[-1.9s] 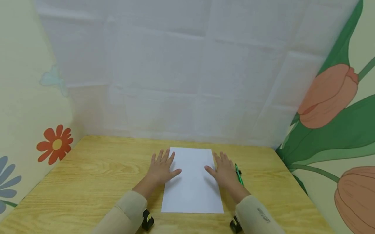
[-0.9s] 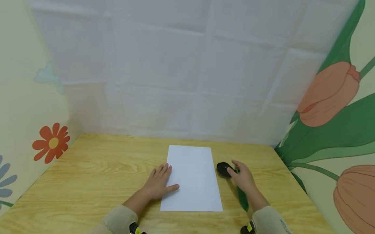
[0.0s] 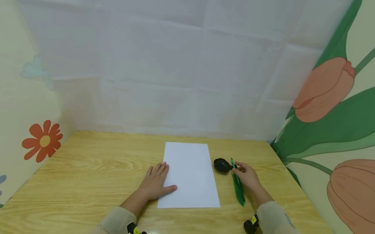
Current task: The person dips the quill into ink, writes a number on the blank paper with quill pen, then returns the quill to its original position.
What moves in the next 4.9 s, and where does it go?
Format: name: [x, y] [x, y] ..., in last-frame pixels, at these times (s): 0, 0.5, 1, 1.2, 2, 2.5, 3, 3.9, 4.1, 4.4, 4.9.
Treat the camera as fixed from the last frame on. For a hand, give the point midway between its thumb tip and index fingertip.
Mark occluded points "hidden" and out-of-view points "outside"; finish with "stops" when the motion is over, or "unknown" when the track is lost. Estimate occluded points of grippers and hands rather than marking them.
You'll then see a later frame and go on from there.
green feather quill pen: [237, 183] [238, 183] [236, 181] [236, 180] [231, 179] [223, 176] [229, 176] [247, 171] [247, 170] [246, 166] [246, 168]
right hand: [228, 166] [227, 167] [227, 167] [227, 167] [225, 163] [224, 161] [225, 162] [222, 161] [222, 162] [221, 163] [221, 165]

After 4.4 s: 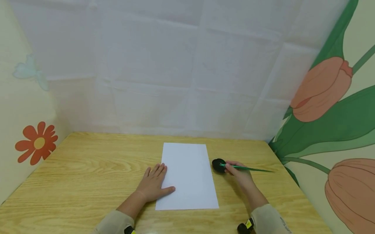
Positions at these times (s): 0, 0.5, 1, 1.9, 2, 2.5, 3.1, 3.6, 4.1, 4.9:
green feather quill pen: [247, 168] [247, 170] [246, 169] [243, 164] [243, 164] [243, 164] [232, 162] [221, 159] [212, 156] [209, 155]
right hand: [220, 164] [219, 165] [219, 165] [219, 165] [219, 166] [218, 165] [206, 159] [195, 157] [188, 155] [187, 154]

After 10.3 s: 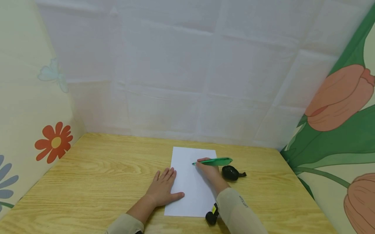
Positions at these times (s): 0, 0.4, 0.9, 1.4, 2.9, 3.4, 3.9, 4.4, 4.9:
right hand: [190, 163] [190, 163] [189, 164] [188, 165] [187, 168] [186, 169] [186, 170] [185, 171] [185, 173]

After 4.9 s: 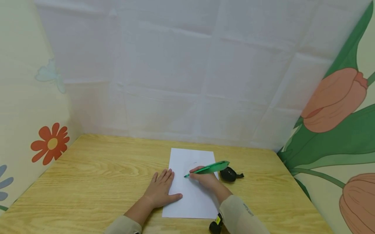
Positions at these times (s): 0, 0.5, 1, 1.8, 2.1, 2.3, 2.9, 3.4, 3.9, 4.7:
green feather quill pen: [207, 169] [207, 170] [207, 171] [207, 172] [207, 173] [208, 173] [208, 175] [209, 176] [210, 177] [211, 178]
right hand: [183, 174] [183, 176] [183, 177] [183, 179] [184, 180] [184, 181] [184, 183] [185, 184] [185, 185] [187, 187]

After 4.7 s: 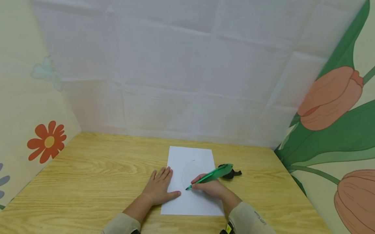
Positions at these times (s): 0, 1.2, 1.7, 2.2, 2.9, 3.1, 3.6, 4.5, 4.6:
green feather quill pen: [210, 176] [213, 178] [215, 179] [217, 180] [219, 180] [220, 180] [222, 180] [225, 178] [225, 178]
right hand: [185, 185] [188, 188] [190, 189] [192, 189] [195, 189] [195, 189] [197, 189] [201, 186] [201, 185]

